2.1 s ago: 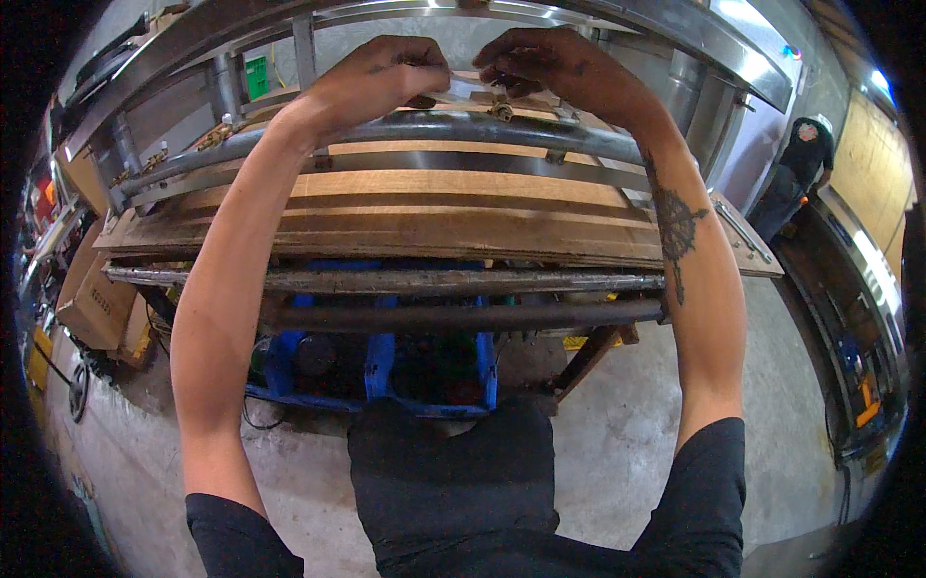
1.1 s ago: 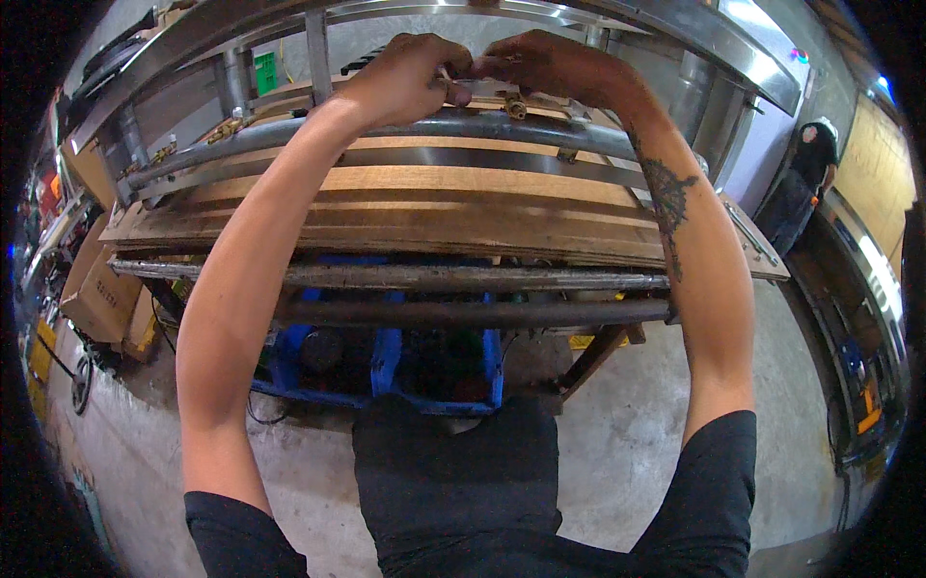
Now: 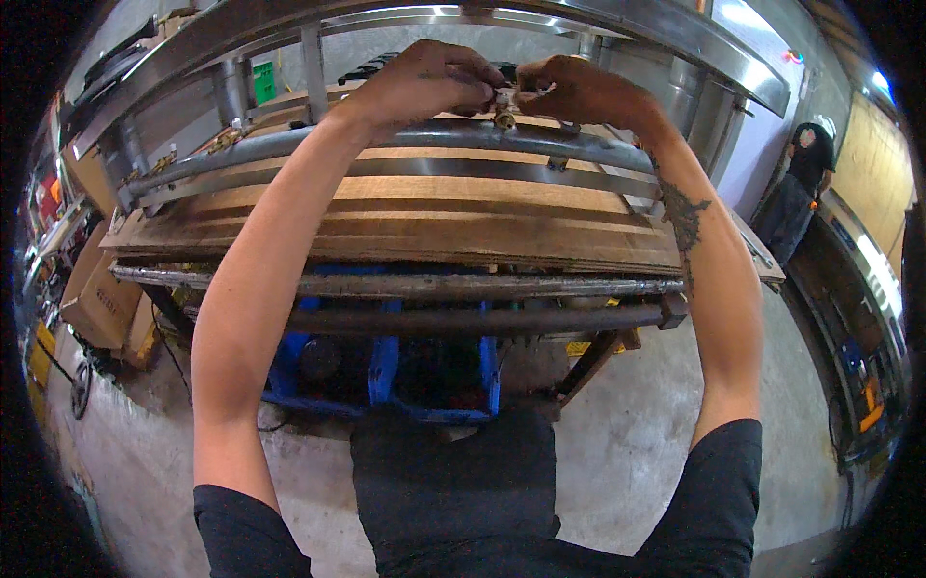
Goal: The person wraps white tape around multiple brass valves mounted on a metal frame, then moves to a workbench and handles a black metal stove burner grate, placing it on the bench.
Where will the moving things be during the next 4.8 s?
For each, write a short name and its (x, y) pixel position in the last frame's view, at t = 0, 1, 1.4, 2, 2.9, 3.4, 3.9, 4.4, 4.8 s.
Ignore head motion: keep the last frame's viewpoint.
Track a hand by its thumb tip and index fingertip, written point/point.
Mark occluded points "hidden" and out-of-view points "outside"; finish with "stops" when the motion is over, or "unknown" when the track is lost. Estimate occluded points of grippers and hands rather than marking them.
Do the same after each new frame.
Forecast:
roll of white thread seal tape: (530, 90) hidden hidden (465, 68) (443, 101) (440, 97) (457, 101) (496, 97) (525, 95)
left hand: (490, 92)/(498, 83) (498, 103)/(515, 79) (516, 104)/(518, 79) (462, 95)/(457, 65) (427, 99)/(419, 72) (427, 104)/(427, 77) (463, 115)/(441, 103) (452, 109)/(465, 103) (492, 115)/(515, 104)
right hand: (516, 102)/(522, 94) (524, 104)/(544, 99) (497, 79)/(535, 85) (501, 91)/(498, 73) (437, 73)/(447, 74) (447, 80)/(438, 74) (443, 100)/(463, 97) (485, 89)/(490, 107) (513, 122)/(525, 112)

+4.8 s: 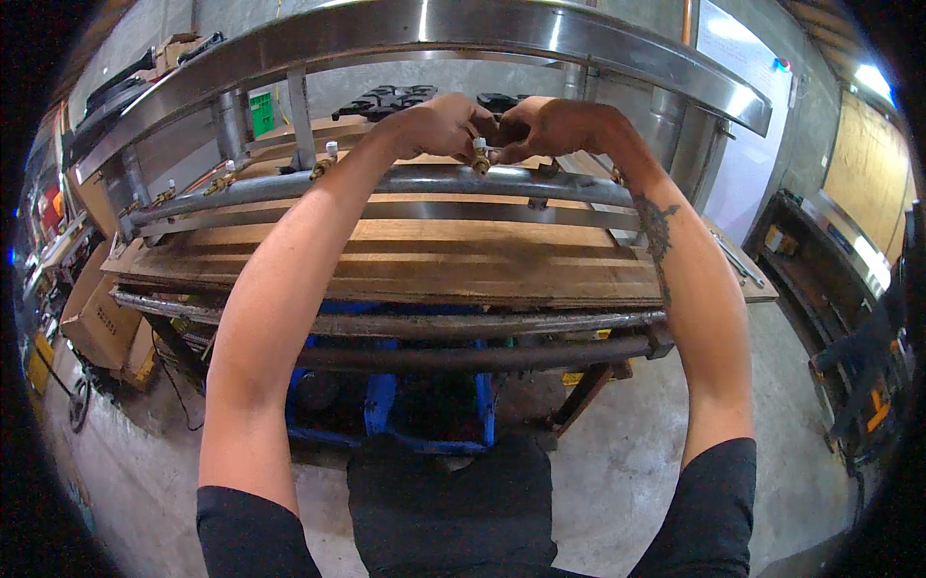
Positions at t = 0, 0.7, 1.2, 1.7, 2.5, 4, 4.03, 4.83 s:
roll of white thread seal tape: (506, 133) (525, 131) (560, 134) (543, 131) hidden (425, 145) stops
left hand: (475, 155)/(498, 142) (484, 138)/(484, 132) (487, 143)/(498, 135) (490, 143)/(507, 138) (518, 135)/(527, 119) (411, 136)/(407, 116) (410, 138)/(405, 119) (415, 148)/(410, 127)
right hand: (495, 162)/(508, 150) (521, 146)/(535, 136) (555, 155)/(558, 138) (545, 158)/(565, 140) (530, 128)/(569, 122) (447, 128)/(430, 116) (450, 129)/(430, 117) (434, 126)/(426, 109)

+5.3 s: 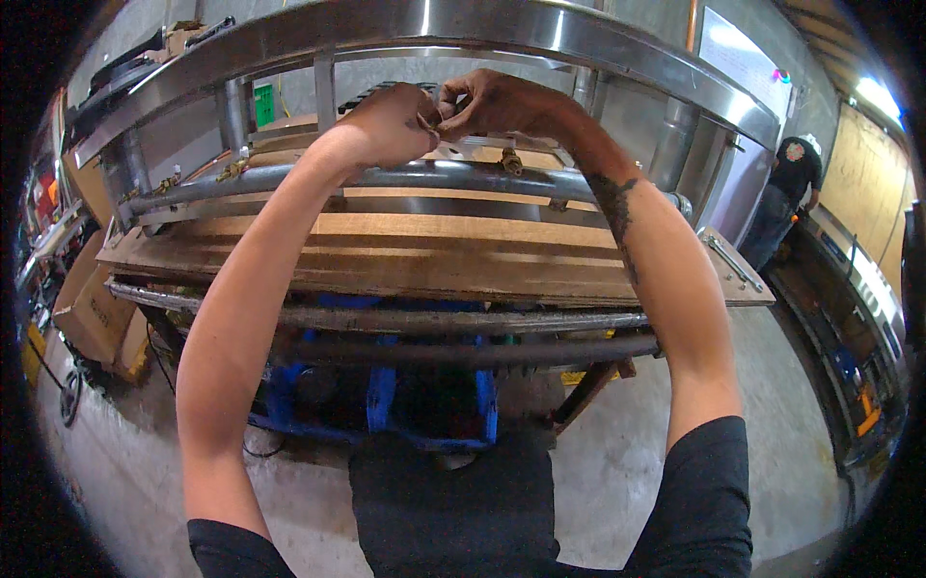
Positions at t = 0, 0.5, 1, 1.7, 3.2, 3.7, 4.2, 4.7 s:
roll of white thread seal tape: (443, 142) (487, 146) (523, 150) (549, 148) hidden hidden hidden (556, 409)
left hand: (426, 138)/(433, 126) (456, 141)/(442, 128) (506, 144)/(499, 138) (521, 146)/(518, 142) (507, 144)/(521, 139) (507, 143)/(524, 138) (505, 137)/(515, 143) (518, 148)/(520, 136)
right hand: (437, 140)/(454, 126) (462, 150)/(470, 135) (499, 146)/(507, 135) (520, 125)/(520, 131) (558, 172)/(535, 150) (561, 171)/(536, 153) (625, 312)/(628, 315) (550, 406)/(548, 397)

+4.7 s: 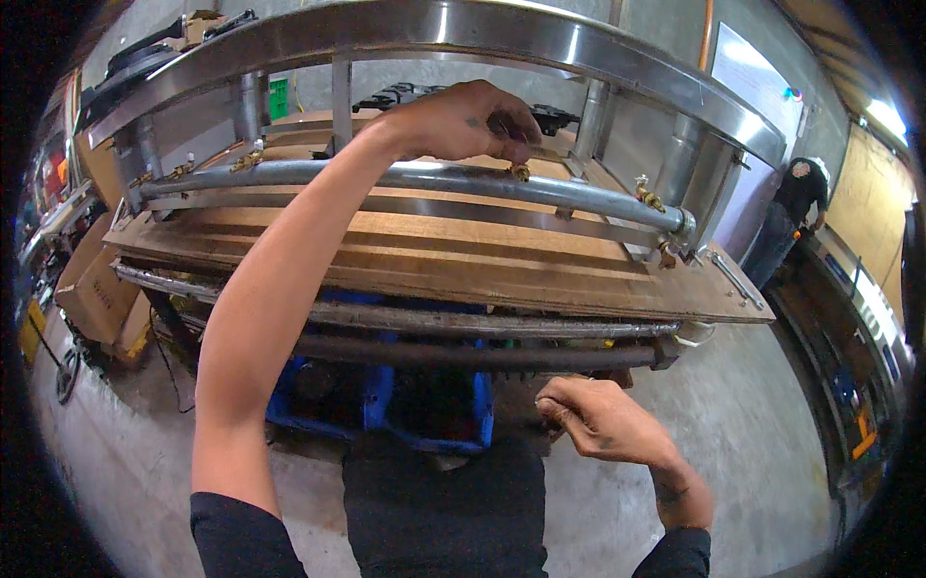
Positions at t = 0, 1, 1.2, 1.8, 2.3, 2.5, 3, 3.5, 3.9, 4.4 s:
roll of white thread seal tape: (551, 415) (516, 425) (492, 426) (436, 426) (454, 451) (457, 450) (460, 431) (465, 445) (493, 446) (511, 438)
left hand: (528, 157)/(530, 145) (456, 383)/(449, 353) (453, 449)/(435, 416) (448, 449)/(432, 408) (456, 451)/(445, 432) (455, 450)/(445, 434) (450, 440)/(442, 421) (449, 430)/(443, 432) (456, 420)/(453, 420) (475, 415)/(468, 416)
right hand: (545, 411)/(544, 403) (511, 388)/(500, 396) (466, 386)/(462, 395) (439, 406)/(434, 409) (458, 393)/(448, 396) (459, 394)/(451, 395) (455, 440)/(459, 415) (466, 446)/(467, 427) (481, 437)/(482, 429) (497, 432)/(501, 422)

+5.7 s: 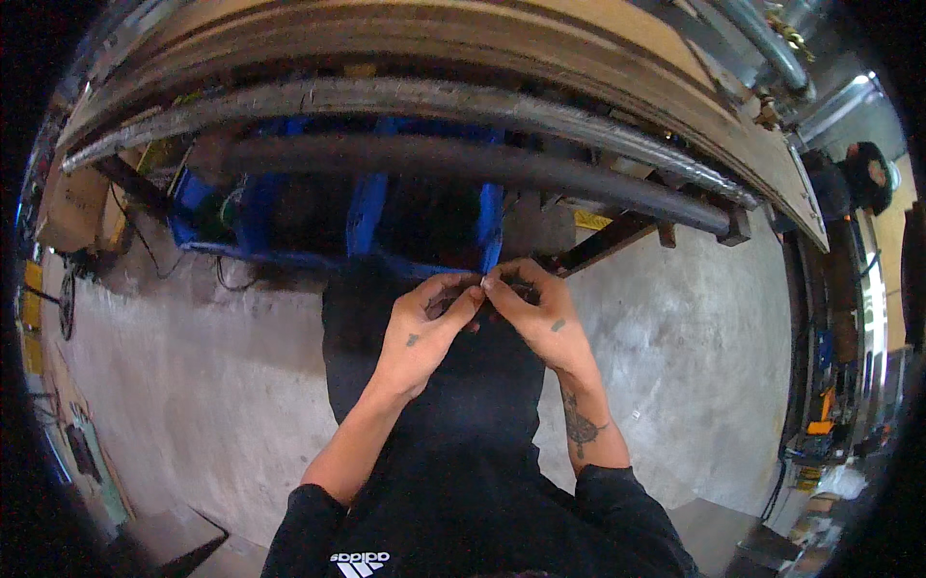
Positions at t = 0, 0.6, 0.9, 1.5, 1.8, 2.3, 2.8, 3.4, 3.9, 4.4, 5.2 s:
roll of white thread seal tape: (518, 292) (520, 297) (521, 300) (531, 301) (535, 304) (544, 314) (859, 181) (801, 18) (784, 24) (790, 29) (781, 24)
left hand: (476, 291)/(479, 283) (477, 291)/(482, 295) (472, 290)/(472, 288) (475, 281)/(464, 259) (473, 282)/(467, 250) (503, 317)/(506, 281) (836, 135)/(831, 72) outside outside outside outside
right hand: (493, 282)/(493, 282) (496, 284)/(497, 285) (498, 286)/(500, 284) (510, 289)/(512, 289) (509, 293)/(510, 291) (518, 318)/(522, 296) (828, 142)/(843, 127) (784, 6)/outside (769, 8)/(771, 4) (774, 14)/(777, 9) (758, 6)/outside

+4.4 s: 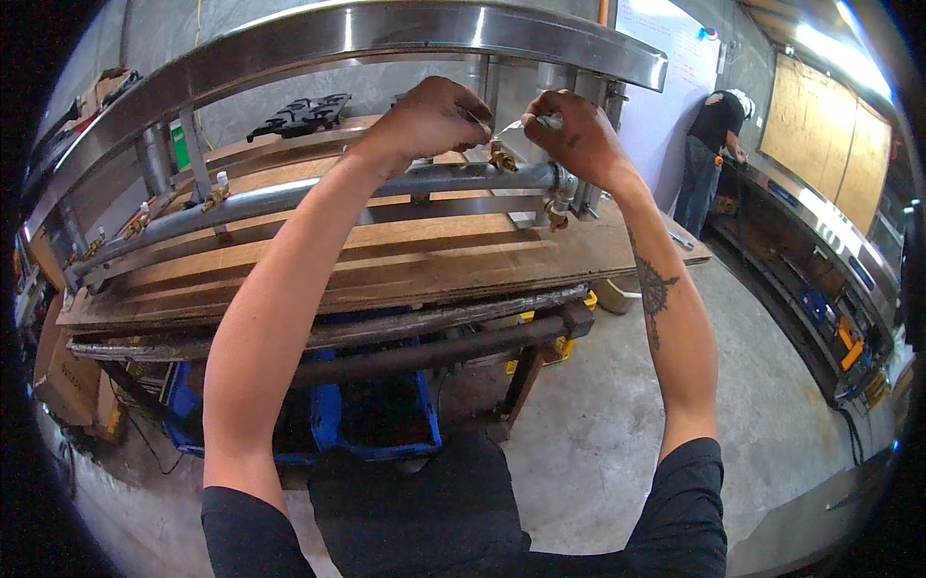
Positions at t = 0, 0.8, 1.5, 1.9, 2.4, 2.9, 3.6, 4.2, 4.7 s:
roll of white thread seal tape: (547, 123) (531, 131) (529, 134) (532, 135) (534, 137) (538, 118) (563, 142) (538, 145) (523, 127)
left hand: (485, 137)/(485, 126) (491, 133)/(488, 123) (495, 141)/(486, 131) (496, 119)/(497, 113) (489, 140)/(496, 131) (493, 145)/(491, 130) (501, 141)/(498, 126) (496, 142)/(491, 124) (485, 84)/(489, 113)
right hand: (526, 125)/(533, 114) (504, 136)/(509, 124) (510, 136)/(513, 136) (514, 131)/(521, 133) (517, 130)/(520, 129) (526, 135)/(501, 115) (559, 123)/(539, 120) (539, 160)/(524, 125) (523, 135)/(513, 107)

